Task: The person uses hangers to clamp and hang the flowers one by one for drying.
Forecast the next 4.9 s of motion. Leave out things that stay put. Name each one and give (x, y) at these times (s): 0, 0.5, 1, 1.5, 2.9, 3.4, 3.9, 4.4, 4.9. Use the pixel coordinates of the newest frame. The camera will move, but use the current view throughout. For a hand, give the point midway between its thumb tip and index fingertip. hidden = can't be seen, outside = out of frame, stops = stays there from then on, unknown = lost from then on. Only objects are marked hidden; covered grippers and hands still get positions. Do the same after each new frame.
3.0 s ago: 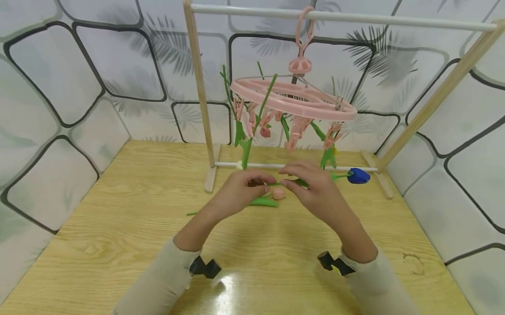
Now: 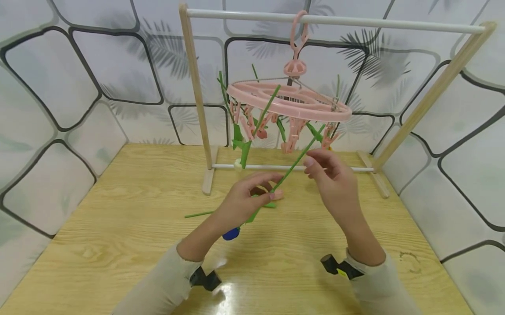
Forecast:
blue tulip with green stem: (271, 191) (278, 189) (279, 181) (278, 175) (275, 164) stops
left hand: (283, 185) (288, 183) (289, 175) (287, 170) (291, 153) (296, 151) stops
right hand: (306, 158) (297, 141) (290, 137) (290, 141) (301, 135) (301, 136) (300, 136) (295, 138) (297, 139)

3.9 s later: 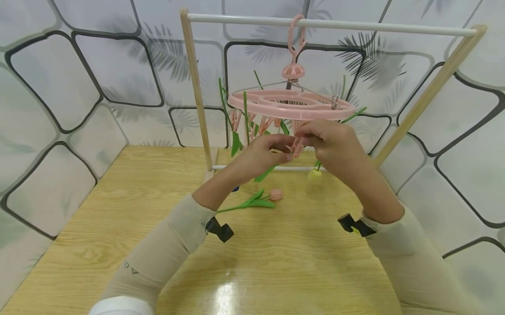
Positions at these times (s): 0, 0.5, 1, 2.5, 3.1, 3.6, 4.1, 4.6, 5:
blue tulip with green stem: (276, 164) (275, 163) (276, 165) (286, 159) stops
left hand: (295, 147) (293, 149) (296, 151) (290, 155) (262, 167) (224, 193) (215, 202) (221, 208) (222, 211)
right hand: (298, 136) (294, 138) (295, 139) (340, 119) (333, 116) (332, 117) (332, 119) stops

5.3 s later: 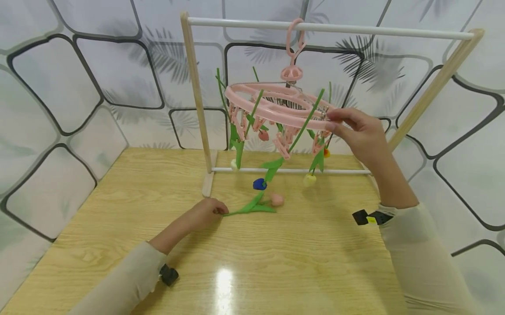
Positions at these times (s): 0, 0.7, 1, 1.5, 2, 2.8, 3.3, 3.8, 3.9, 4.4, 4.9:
pale pink tulip with green stem: (243, 211) (247, 210) (248, 208) (253, 213) (258, 214) (276, 194) (291, 191) (290, 192) (290, 192) (286, 193) (287, 186)
left hand: (225, 215) (229, 212) (231, 212) (237, 217) (243, 219) (252, 199) (269, 192) (266, 192) (266, 193) (256, 182) (253, 175)
right hand: (326, 122) (325, 122) (324, 122) (319, 127) (307, 130) (311, 151) (270, 187) (269, 191) (269, 192) (272, 189) (281, 180)

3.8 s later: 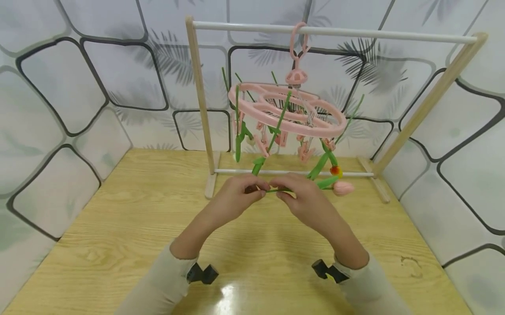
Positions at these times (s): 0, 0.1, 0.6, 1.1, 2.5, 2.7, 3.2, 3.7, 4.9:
pale pink tulip with green stem: (291, 190) (291, 190) (287, 190) (288, 184) (277, 186) (278, 188) (277, 188) (277, 191) (283, 201)
left hand: (268, 192) (267, 192) (257, 181) (255, 174) (279, 184) (281, 185) (279, 185) (280, 188) (287, 198)
right hand: (270, 190) (271, 191) (273, 189) (283, 179) (285, 175) (301, 165) (331, 124) (318, 134) (324, 126)

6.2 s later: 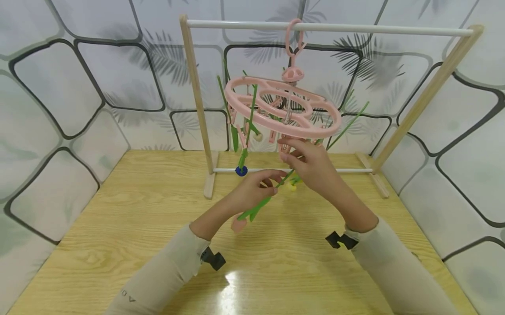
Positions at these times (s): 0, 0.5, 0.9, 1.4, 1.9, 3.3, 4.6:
pale pink tulip with green stem: (278, 187) (277, 188) (274, 185) (277, 180) (277, 177) (280, 175) (274, 173)
left hand: (283, 181) (281, 183) (279, 180) (283, 177) (283, 172) (292, 163) (285, 161)
right hand: (278, 149) (279, 150) (281, 150) (281, 154) (283, 151) (288, 148) (293, 145)

